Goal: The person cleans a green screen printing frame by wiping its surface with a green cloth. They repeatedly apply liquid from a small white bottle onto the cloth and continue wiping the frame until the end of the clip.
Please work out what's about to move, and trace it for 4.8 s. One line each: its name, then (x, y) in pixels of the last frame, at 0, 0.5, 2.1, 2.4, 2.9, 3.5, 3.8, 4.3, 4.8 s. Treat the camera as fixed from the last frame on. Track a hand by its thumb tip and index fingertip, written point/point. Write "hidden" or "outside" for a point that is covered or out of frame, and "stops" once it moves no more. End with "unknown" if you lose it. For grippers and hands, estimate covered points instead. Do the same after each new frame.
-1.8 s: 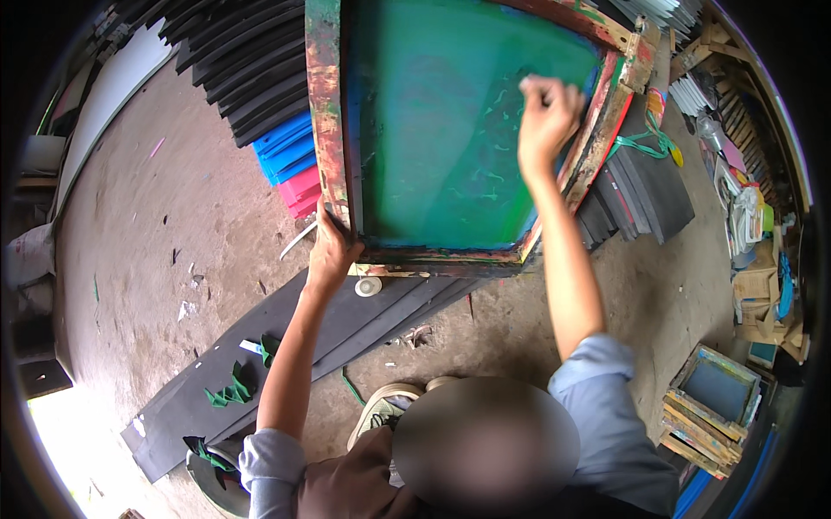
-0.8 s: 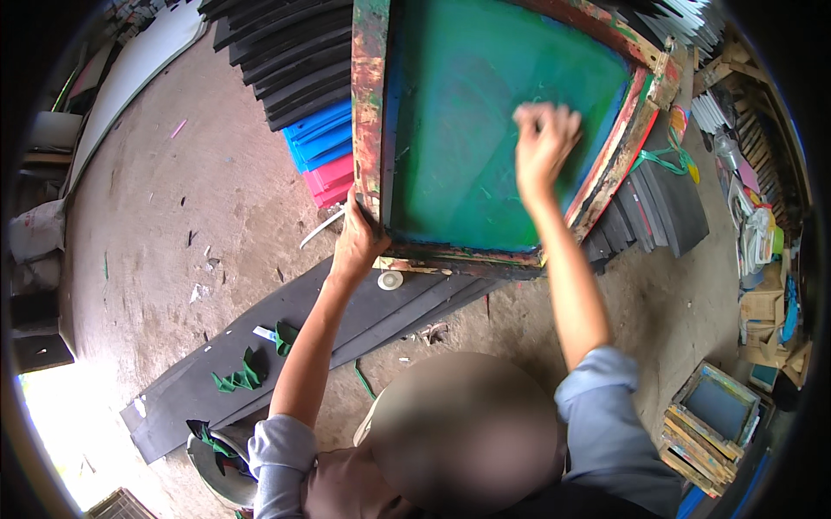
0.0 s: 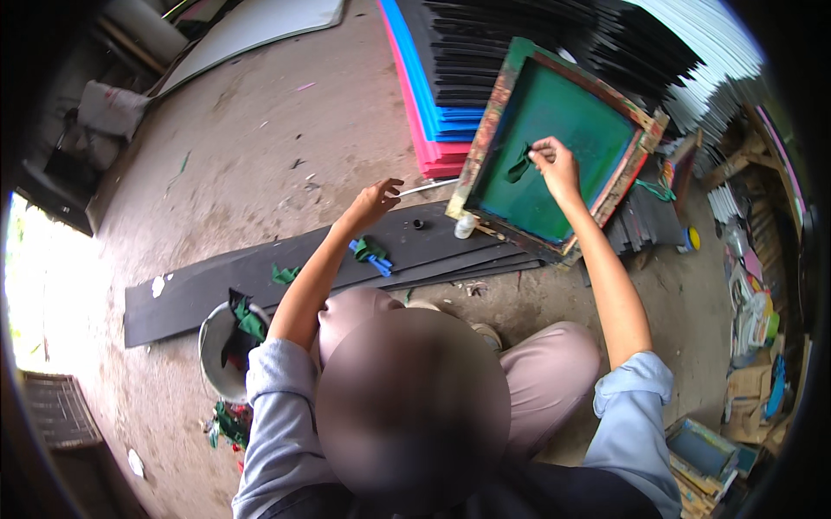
green screen printing frame: (556, 153) (556, 153) (551, 161) (541, 165) stops
green cloth: (519, 165) (422, 239) (431, 246) stops
green cloth: (367, 249) (372, 258) (605, 189) (613, 137) (553, 166) (555, 165) (609, 127) (608, 134) (592, 151)
left hand: (395, 202)/(401, 183) (365, 246)/(359, 235) (478, 176)/(472, 153) (471, 173)/(459, 144) (469, 169)/(467, 147) (467, 173)/(466, 153) (468, 173)/(468, 154) stops
right hand: (530, 154)/(532, 149) (423, 238)/(419, 229) (590, 182)/(595, 184) (608, 138)/(616, 136) (531, 188)/(547, 167) (530, 179)/(552, 158) (568, 133)/(601, 127) (568, 141)/(603, 140) (562, 161)/(588, 155)

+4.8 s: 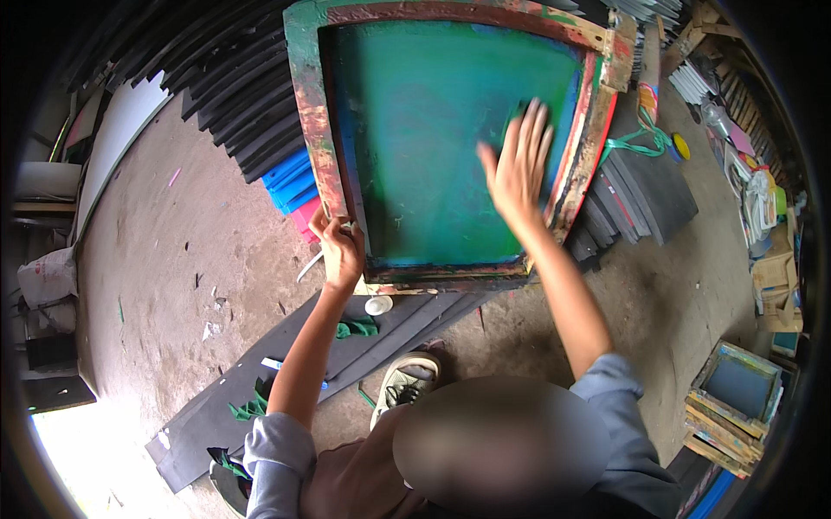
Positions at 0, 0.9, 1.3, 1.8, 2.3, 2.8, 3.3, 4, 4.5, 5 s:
green screen printing frame: (449, 143) (458, 150) (457, 152) (465, 152) (464, 150) (452, 154) (452, 152) (454, 144) (465, 140) (467, 136)
green cloth: (522, 114) (444, 208) (426, 183) (491, 164) (481, 238) (483, 227) (487, 227) (496, 195) (473, 219) (429, 158)
left hand: (355, 226)/(340, 216) (360, 236)/(344, 220) (356, 236)/(342, 224) (358, 235)/(345, 225) (359, 234)/(336, 233) (354, 233)/(344, 224) (358, 237)/(346, 222) (358, 238)/(346, 223) (359, 237)/(354, 230) (366, 238)/(358, 233)
right hand: (479, 148)/(517, 120) (469, 219)/(445, 207) (445, 212)/(422, 197) (470, 212)/(479, 188) (484, 244)/(486, 225) (485, 238)/(478, 234) (491, 231)/(491, 231) (504, 193)/(500, 189) (472, 210)/(465, 209) (444, 153)/(433, 146)

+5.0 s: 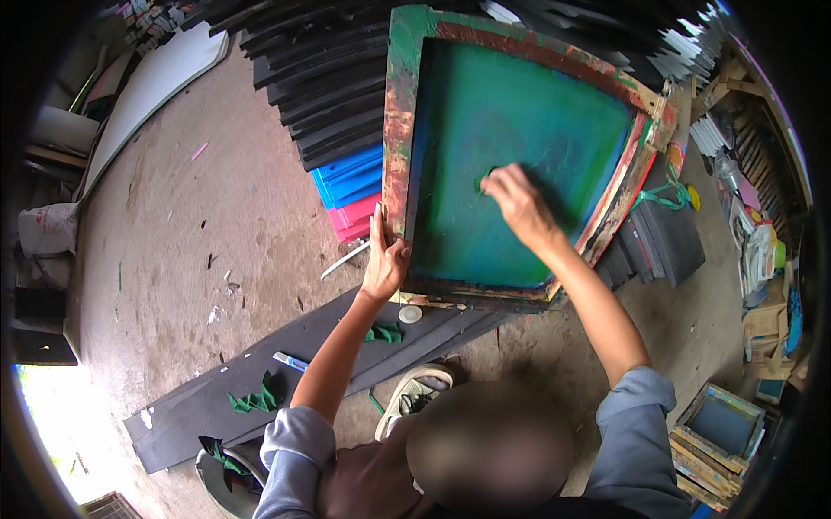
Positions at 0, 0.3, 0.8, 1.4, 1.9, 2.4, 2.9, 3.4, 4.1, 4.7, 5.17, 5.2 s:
green screen printing frame: (517, 166) (520, 168) (511, 167) (511, 167) (511, 167) (511, 167) (511, 167) (513, 175) (536, 194) (529, 328) (597, 371) (612, 375)
green cloth: (487, 182) (472, 176) (507, 220) (350, 297) (354, 338) stops
small white bottle: (410, 314) (410, 314) (410, 314) (410, 314) (403, 315) (312, 356) hidden hidden (316, 358) stops
left hand: (405, 247)/(400, 241) (405, 248)/(401, 238) (362, 262)/(356, 224) (350, 287)/(344, 272) (334, 334)/(332, 321) (309, 366)/(304, 352) (346, 296)/(343, 276) (407, 204)/(374, 173) (325, 249)/(323, 201) (443, 402)/(380, 303) (578, 473)/(588, 394) (592, 483)/(607, 406)
right hand: (499, 180)/(491, 172) (478, 188)/(473, 182) (505, 190)/(510, 183) (396, 271)/(397, 269) (418, 316)/(405, 296) (330, 349)/(310, 339) (411, 264)/(409, 240) (584, 221)/(619, 213) (684, 257)/(717, 237) (542, 288)/(499, 221) (722, 397)/(694, 307) (717, 390)/(706, 319)

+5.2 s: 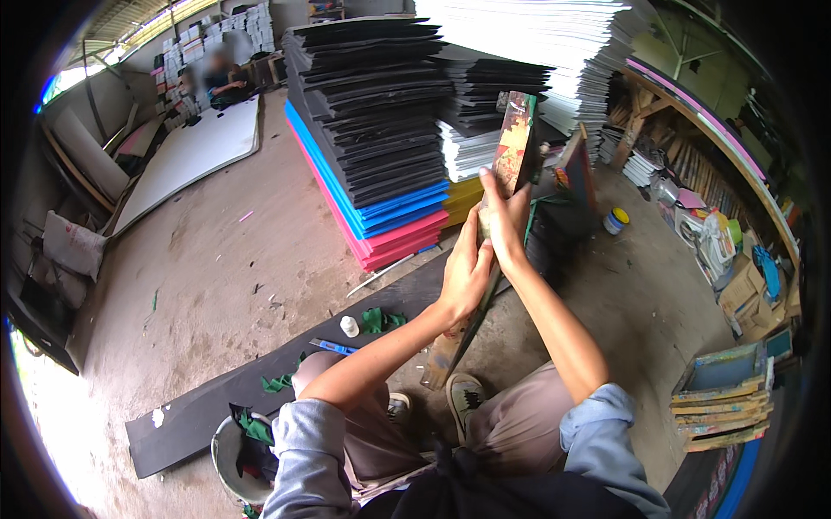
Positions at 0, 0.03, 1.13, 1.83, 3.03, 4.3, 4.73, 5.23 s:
green screen printing frame: (491, 234) (498, 233) (554, 177) (459, 210) (460, 213) (447, 216) stops
small spacer blocks: hidden hidden (374, 159) (374, 159) (374, 159) (495, 149) (522, 161) (544, 172)
left hand: (484, 245)/(468, 210) (493, 247)/(476, 210) (443, 159)/(433, 153) (392, 221)/(380, 221) (377, 179)/(368, 160) (391, 158)/(358, 144) (383, 148)/(353, 139) (381, 149)/(355, 141)
right hand: (485, 172)/(502, 184) (487, 174)/(506, 183) (663, 191)/(644, 169) (525, 188)/(526, 184) (404, 185)/(401, 160) (491, 153)/(490, 147) (523, 150)/(539, 163) (544, 156)/(534, 166)

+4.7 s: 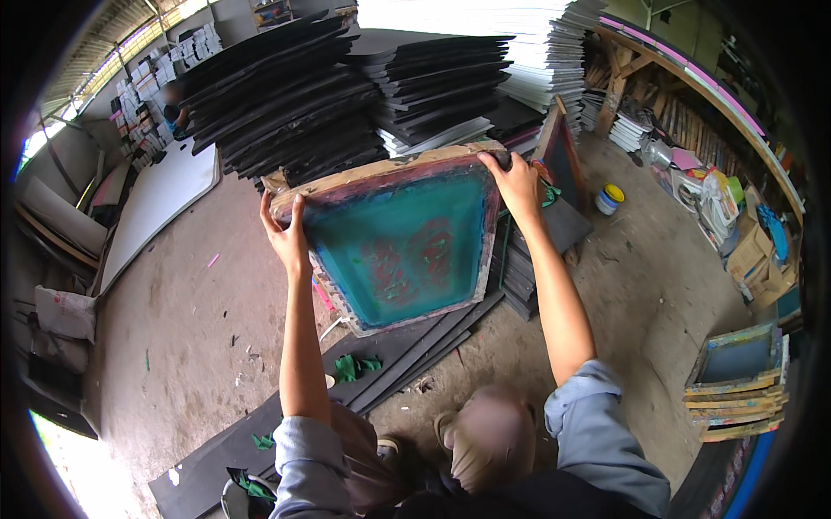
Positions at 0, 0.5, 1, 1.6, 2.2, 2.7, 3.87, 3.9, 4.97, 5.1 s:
green screen printing frame: (400, 244) (403, 243) (404, 227) stops
small spacer blocks: (478, 182) (513, 181) (424, 259) (359, 311) (355, 304) (312, 330) (311, 411) (312, 411) (303, 411) (302, 411)
left hand: (300, 197)/(268, 190) (301, 195)/(275, 188) (325, 277)/(313, 248) (351, 311)/(343, 306) (357, 328)/(351, 328) (313, 342)/(310, 340) (318, 417)/(305, 408) (318, 418)/(305, 409) (302, 392)/(297, 382) (317, 384)/(310, 373)
right hand: (482, 156)/(507, 167) (513, 156)/(501, 170) (420, 246)/(416, 243) (361, 313)/(356, 303) (362, 307)/(352, 296) (318, 333)/(315, 325) (312, 405)/(310, 403) (312, 404)/(309, 402) (376, 338)/(374, 334) (375, 357)/(372, 349)

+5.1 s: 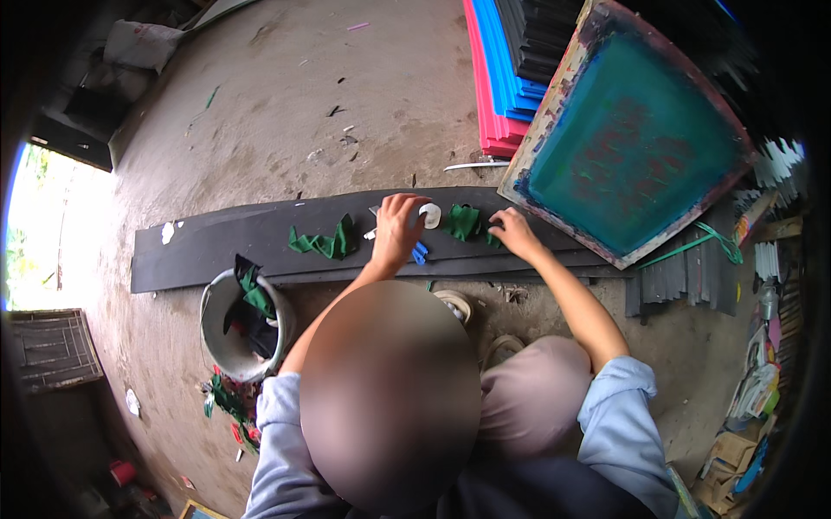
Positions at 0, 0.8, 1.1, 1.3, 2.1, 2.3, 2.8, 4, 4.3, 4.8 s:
green cloth: (495, 234) (561, 203) (590, 183) (597, 203) (533, 215) (516, 184) (486, 212) (476, 203) (473, 212) (586, 221)
small white bottle: (430, 215) (430, 215) (430, 215) (430, 215) (430, 215) (430, 215) (435, 216) (443, 200) (433, 208) (449, 215)
left hand: (419, 219)/(423, 202) (544, 197)/(534, 196) (572, 142)/(526, 174) (561, 135)/(513, 129) (519, 186)/(516, 169) (430, 199)/(434, 172) (442, 230)/(438, 207) (449, 215)/(446, 194) (442, 222)/(442, 198) (514, 184)/(514, 157)
right hand: (489, 231)/(491, 221) (577, 195)/(571, 196) (592, 187)/(591, 179) (609, 176)/(594, 177) (537, 194)/(536, 181) (513, 176)/(518, 173) (486, 206)/(482, 201) (482, 196)/(475, 194) (482, 202)/(474, 200) (591, 213)/(586, 206)

